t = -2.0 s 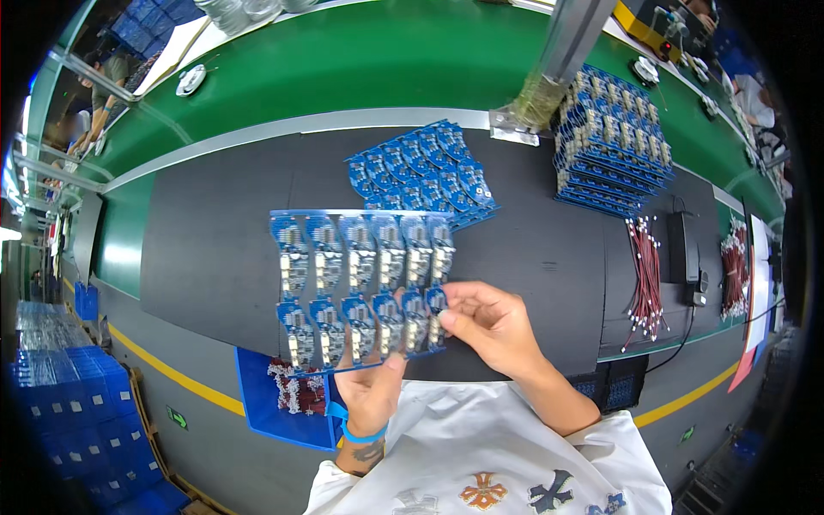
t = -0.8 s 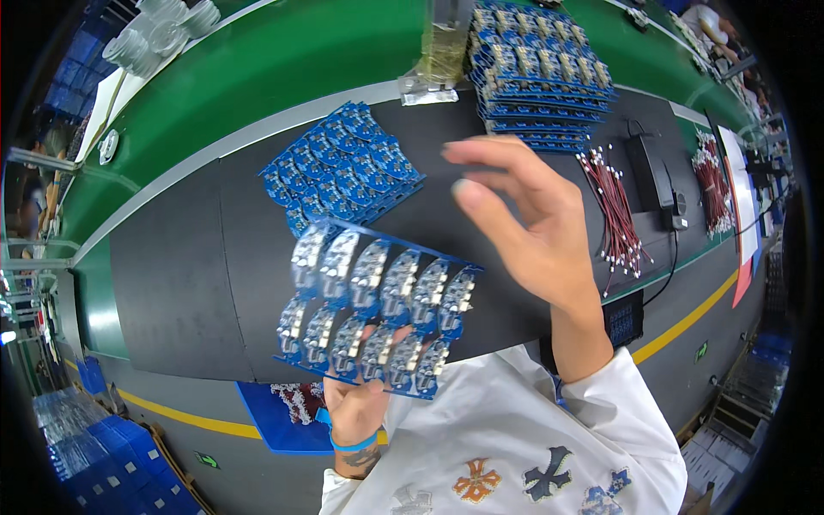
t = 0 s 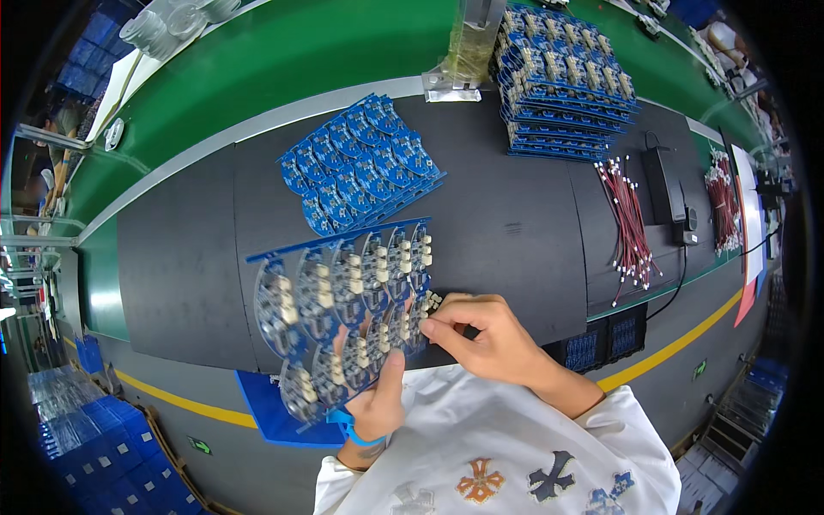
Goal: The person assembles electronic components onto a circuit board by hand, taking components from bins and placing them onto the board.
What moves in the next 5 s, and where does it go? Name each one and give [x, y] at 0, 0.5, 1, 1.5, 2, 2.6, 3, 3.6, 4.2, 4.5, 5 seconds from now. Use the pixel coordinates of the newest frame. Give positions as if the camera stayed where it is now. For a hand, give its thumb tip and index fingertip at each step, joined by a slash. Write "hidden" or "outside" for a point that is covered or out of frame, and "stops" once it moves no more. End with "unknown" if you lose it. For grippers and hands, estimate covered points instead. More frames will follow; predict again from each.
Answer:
blue circuit board panel: [345, 315] [362, 317] [358, 313] [356, 307] [351, 305] [363, 313] [403, 307] [369, 307] [335, 326] [368, 338] [374, 341]
left hand: [394, 361]/[346, 321] [398, 352]/[360, 320] [393, 341]/[361, 311] [384, 331]/[369, 308] [373, 330]/[351, 307] [397, 344]/[374, 314] [410, 336]/[384, 302] [388, 318]/[365, 297] [357, 346]/[315, 327] [379, 348]/[338, 341] [388, 348]/[360, 342]
right hand: [429, 332]/[438, 333] [413, 326]/[419, 321] [405, 328]/[409, 319] [418, 307]/[421, 300] [417, 314]/[418, 310] [388, 369]/[384, 359] [408, 356]/[403, 350] [379, 375]/[375, 363] [427, 293]/[426, 293] [426, 295]/[431, 302] [423, 294]/[421, 296]

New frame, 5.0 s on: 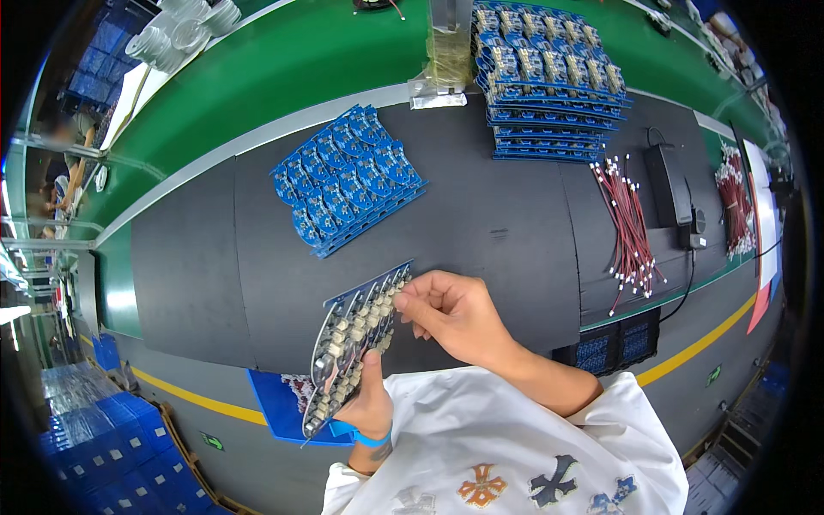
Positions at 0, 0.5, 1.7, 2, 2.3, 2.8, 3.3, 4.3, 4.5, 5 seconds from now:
blue circuit board panel: [353, 345] [355, 339] [368, 335] [346, 333] [374, 327] [313, 330] [273, 314] [352, 340] [367, 334] [340, 328]
left hand: [367, 353]/[340, 346] [367, 341]/[349, 341] [364, 341]/[352, 332] [353, 340]/[338, 333] [372, 335]/[363, 322] [317, 347]/[302, 338] [284, 367]/[248, 358] [369, 378]/[353, 349] [381, 369]/[378, 349] [372, 363]/[333, 336]
right hand: [400, 302]/[400, 303] [388, 300]/[387, 301] [381, 309]/[377, 310] [404, 297]/[401, 296] [394, 314]/[386, 307] [443, 303]/[447, 288] [490, 424]/[478, 409] [401, 330]/[402, 315] [409, 325]/[411, 310] [401, 316]/[402, 301]

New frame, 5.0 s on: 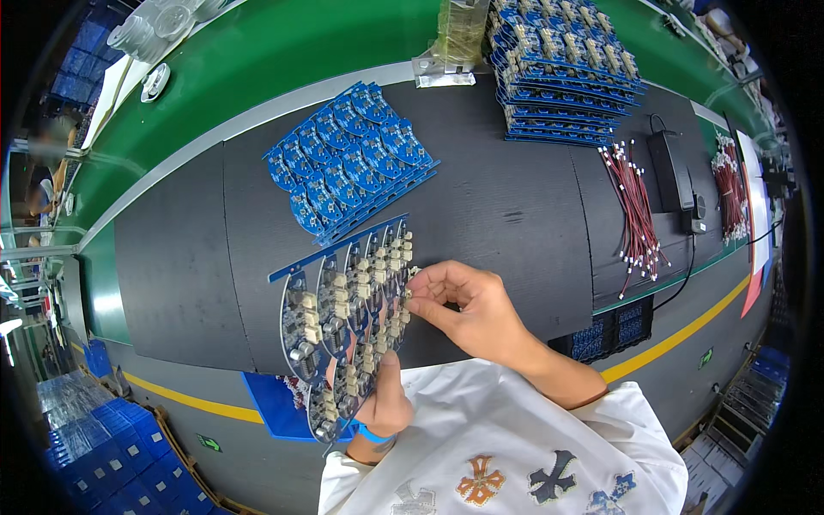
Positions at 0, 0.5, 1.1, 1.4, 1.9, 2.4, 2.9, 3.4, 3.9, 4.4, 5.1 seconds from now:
blue circuit board panel: [350, 322] [358, 321] [341, 320] [357, 319] [347, 318] [312, 321] [369, 322] [370, 318] [369, 314] [364, 314] [375, 312]
left hand: [387, 358]/[343, 331] [383, 363]/[344, 328] [387, 346]/[346, 323] [385, 351]/[361, 322] [385, 345]/[368, 321] [361, 355]/[310, 324] [383, 349]/[380, 335] [385, 346]/[363, 325] [382, 339]/[360, 320] [378, 338]/[356, 317] [381, 334]/[361, 310]
right hand: [416, 306]/[416, 289] [402, 323]/[400, 303] [410, 307]/[411, 285] [394, 329]/[391, 306] [397, 324]/[394, 302] [428, 342]/[421, 278] [392, 325]/[392, 313] [395, 343]/[393, 324] [405, 315]/[406, 302] [412, 316]/[409, 300] [413, 320]/[410, 302]

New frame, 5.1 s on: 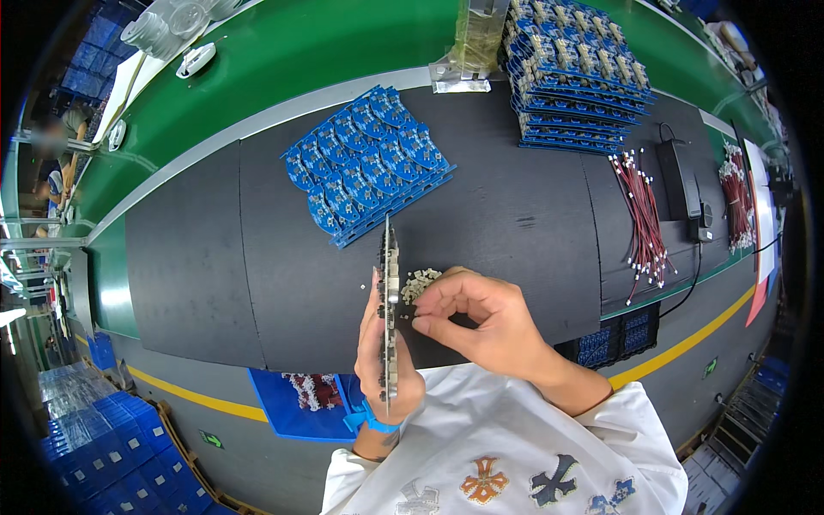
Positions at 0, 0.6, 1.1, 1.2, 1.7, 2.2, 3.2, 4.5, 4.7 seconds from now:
blue circuit board panel: [389, 313] [394, 312] [391, 313] [396, 312] [371, 301] [354, 324] [391, 346] [392, 343] [397, 342]
left hand: [393, 334]/[375, 311] [393, 334]/[388, 305] [396, 337]/[379, 304] [397, 335]/[382, 301] [390, 337]/[366, 307] [376, 352]/[336, 333] [394, 359]/[373, 348] [399, 356]/[377, 342] [400, 352]/[383, 346]
right hand: [426, 321]/[424, 304] [431, 318]/[429, 302] [429, 348]/[423, 322] [432, 338]/[428, 313] [431, 329]/[431, 310] [434, 280]/[441, 266] [433, 278]/[438, 266] [423, 294]/[427, 274] [427, 295]/[430, 278]

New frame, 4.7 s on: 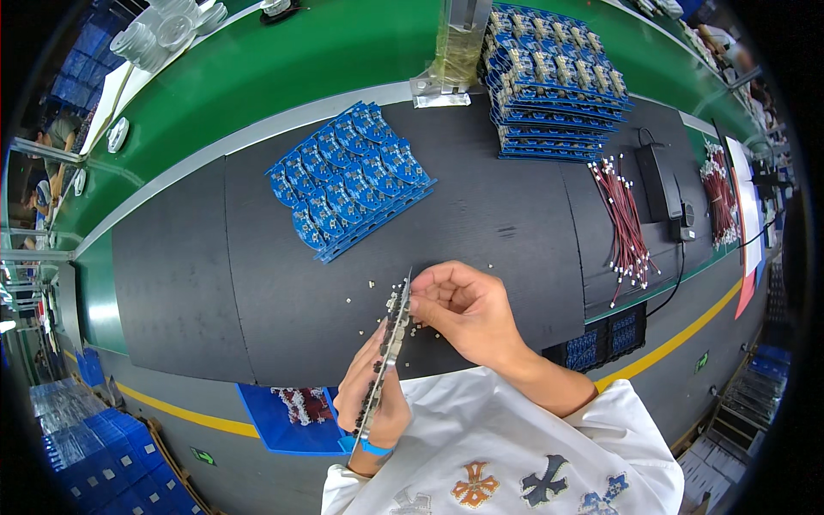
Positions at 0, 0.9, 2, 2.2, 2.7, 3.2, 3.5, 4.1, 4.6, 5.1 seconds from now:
blue circuit board panel: [385, 354] [384, 354] [392, 350] [395, 347] [391, 351] [397, 341] [398, 341] [346, 334] [333, 317] [417, 318]
left hand: [388, 364]/[371, 359] [383, 363]/[374, 363] [392, 355]/[379, 352] [391, 355]/[380, 348] [391, 357]/[378, 356] [390, 356]/[385, 347] [388, 356]/[384, 345] [366, 351]/[344, 340] [349, 383]/[305, 333] [439, 381]/[407, 328]
right hand: [412, 308]/[414, 290] [414, 310]/[416, 287] [420, 311]/[419, 285] [424, 315]/[421, 292] [422, 311]/[421, 285] [430, 323]/[427, 294] [437, 318]/[432, 293] [434, 310]/[434, 290] [458, 294]/[455, 258] [463, 280]/[409, 250]

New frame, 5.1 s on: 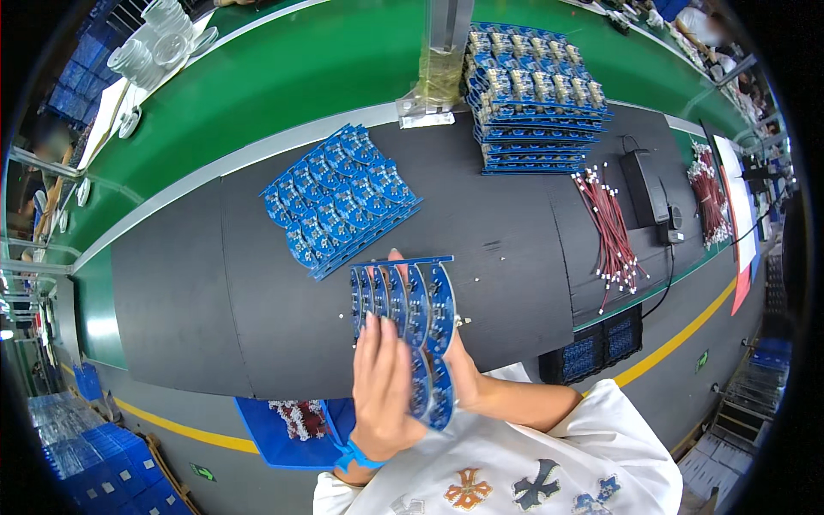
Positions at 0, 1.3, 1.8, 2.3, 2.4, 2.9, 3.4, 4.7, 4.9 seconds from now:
blue circuit board panel: [406, 328] [536, 58] [537, 65] stops
blue circuit board panel: [340, 198] [340, 198] [340, 198] [335, 196] [338, 195] [223, 170] [361, 299] [325, 341] [339, 340]
left hand: [429, 389]/[396, 339] [448, 330]/[403, 273] [471, 318]/[435, 260] [357, 251]/[340, 214] [356, 250]/[343, 219] [225, 259]/[220, 233] [345, 364]/[337, 325] [370, 376]/[333, 344] [376, 369]/[341, 343]
right hand: [450, 292]/[399, 265] [589, 98]/[581, 111] [460, 312]/[449, 270] [481, 275]/[474, 261] [481, 274]/[474, 265] [480, 274]/[472, 269] [459, 274]/[440, 260] [394, 354]/[396, 350] [399, 346]/[405, 345]

